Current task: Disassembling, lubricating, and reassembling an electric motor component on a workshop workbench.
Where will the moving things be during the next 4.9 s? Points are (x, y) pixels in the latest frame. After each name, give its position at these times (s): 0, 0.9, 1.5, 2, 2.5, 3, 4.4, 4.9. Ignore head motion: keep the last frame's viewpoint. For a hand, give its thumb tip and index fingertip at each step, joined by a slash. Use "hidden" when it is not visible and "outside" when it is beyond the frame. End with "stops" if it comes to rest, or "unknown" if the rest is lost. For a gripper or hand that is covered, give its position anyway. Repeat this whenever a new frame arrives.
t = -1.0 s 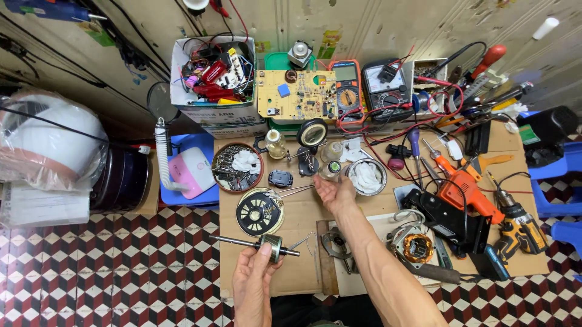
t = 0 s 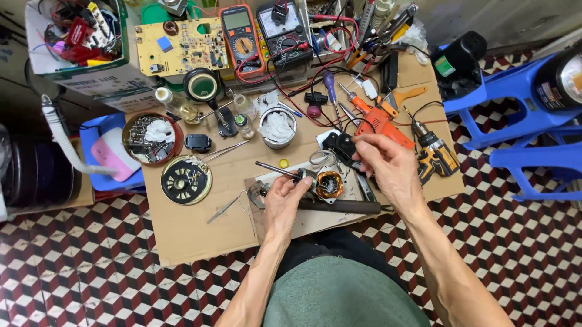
motor rotor with steel shaft: (296, 177) (329, 177) (333, 183) (327, 181) (325, 183) stops
left hand: (307, 181)/(299, 174) (342, 185)/(323, 168) (339, 211)/(302, 181) (331, 203)/(302, 180) stops
right hand: (365, 147)/(357, 142) (339, 174)/(338, 166) (350, 180)/(348, 175) (339, 178)/(338, 173) (333, 188)/(335, 183) (334, 190)/(343, 186) (330, 191)/(351, 184) (328, 194)/(342, 184)

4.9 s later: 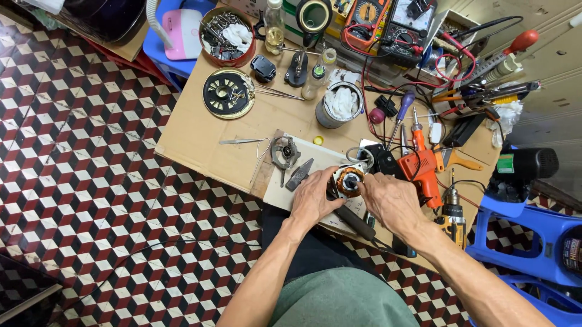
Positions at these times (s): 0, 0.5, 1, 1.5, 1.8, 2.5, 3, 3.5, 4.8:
small clear bottle with green top: (314, 81) (314, 81) (314, 81) (314, 81) (314, 81) (314, 81) (311, 97) (314, 87) (365, 240)
left hand: (343, 203)/(337, 167) (342, 204)/(336, 166) (343, 203)/(336, 167) (345, 203)/(334, 164) (281, 150)/(283, 150) (273, 102)/(279, 95) (311, 104)/(308, 78) (323, 90)/(324, 68) (371, 196)/(376, 180)
right hand: (357, 186)/(374, 187) (354, 184)/(378, 196) (379, 176)/(398, 201) (406, 166)/(402, 164) (393, 174)/(384, 181) (366, 165)/(392, 159) (347, 210)/(362, 206) (344, 218)/(350, 211) (375, 254)/(371, 244)

